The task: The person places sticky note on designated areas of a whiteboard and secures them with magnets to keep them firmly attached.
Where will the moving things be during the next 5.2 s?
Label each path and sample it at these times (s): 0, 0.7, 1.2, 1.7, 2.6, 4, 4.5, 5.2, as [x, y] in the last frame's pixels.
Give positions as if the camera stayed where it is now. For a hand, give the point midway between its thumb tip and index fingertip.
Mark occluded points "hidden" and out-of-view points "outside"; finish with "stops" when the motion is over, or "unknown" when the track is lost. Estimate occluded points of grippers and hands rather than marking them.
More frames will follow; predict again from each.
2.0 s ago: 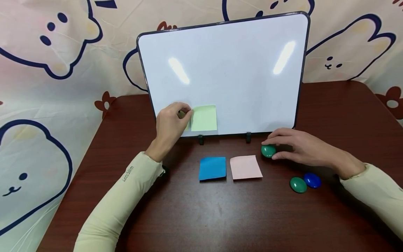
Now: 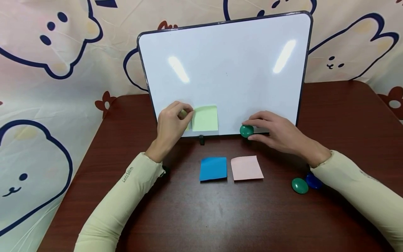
green round magnet: [246, 131] [240, 128] [234, 126] [230, 127] [225, 124] [212, 116] [209, 115] [207, 113]
right hand: [243, 133] [237, 130] [231, 129] [227, 129] [221, 126] [208, 118] [205, 117] [202, 115]

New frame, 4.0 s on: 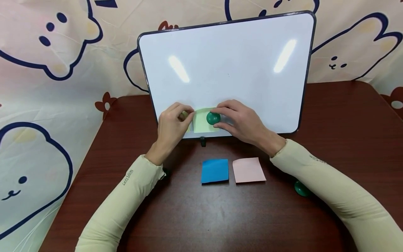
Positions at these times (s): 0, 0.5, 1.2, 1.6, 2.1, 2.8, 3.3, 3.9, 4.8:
green round magnet: [213, 118] [211, 117] [208, 114] [207, 112] stops
left hand: [190, 112] [190, 112] [190, 111] [190, 111] [191, 111] [190, 112] [190, 113] [198, 132] [202, 155]
right hand: [209, 120] [207, 119] [204, 116] [202, 113] [201, 112] [200, 111] [201, 109] [211, 119] [239, 134]

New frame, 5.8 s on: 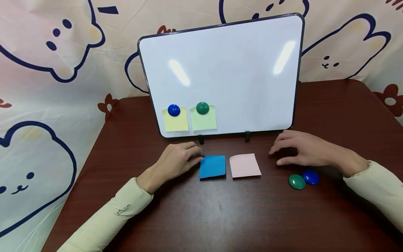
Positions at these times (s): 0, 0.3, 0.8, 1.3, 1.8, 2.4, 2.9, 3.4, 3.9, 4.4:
blue sticky note: [213, 167] [213, 167] [213, 167] [213, 167] [213, 167] [213, 167] [208, 171] [208, 167] [206, 161] [209, 156]
blue round magnet: [310, 178] [310, 178] [310, 178] [308, 174] [306, 171] [303, 169] [299, 164] [299, 163] [298, 162] [297, 159]
left hand: [198, 157] [198, 158] [197, 160] [198, 160] [198, 161] [198, 160] [198, 159] [197, 154] [196, 149] [197, 145]
right hand: [271, 160] [282, 166] [297, 178] [301, 177] [300, 175] [297, 172] [295, 166] [294, 165] stops

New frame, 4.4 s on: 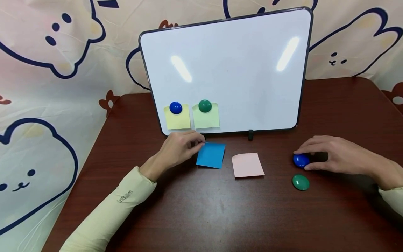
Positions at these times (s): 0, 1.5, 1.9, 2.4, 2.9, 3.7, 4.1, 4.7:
blue sticky note: [211, 155] [218, 135] [220, 130] [221, 127] [225, 124] [229, 124] [231, 121] [232, 119]
left hand: [199, 144] [203, 125] [205, 121] [206, 118] [209, 116] [213, 114] [214, 112] [216, 110]

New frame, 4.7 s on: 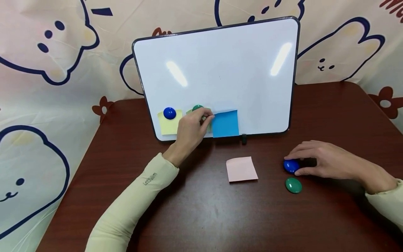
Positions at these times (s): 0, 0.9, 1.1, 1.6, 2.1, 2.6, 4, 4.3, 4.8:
blue round magnet: [291, 165] [291, 166] [291, 166] [291, 165] [289, 161] [284, 153] [276, 146] [275, 142] [269, 136]
right hand: [287, 167] [287, 168] [287, 168] [287, 167] [285, 163] [280, 157] [273, 149] [272, 145] [267, 140]

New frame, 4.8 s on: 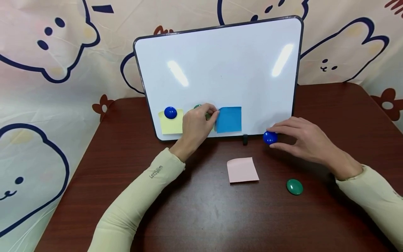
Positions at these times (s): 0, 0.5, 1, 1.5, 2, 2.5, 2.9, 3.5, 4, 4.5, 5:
blue round magnet: [270, 137] [264, 132] [262, 128] [256, 127] [252, 126] [248, 124] [245, 123] [241, 121] [236, 120] [232, 119] [231, 116]
right hand: [269, 141] [260, 134] [258, 130] [252, 129] [249, 129] [245, 127] [242, 125] [238, 123] [232, 122] [227, 120] [227, 118]

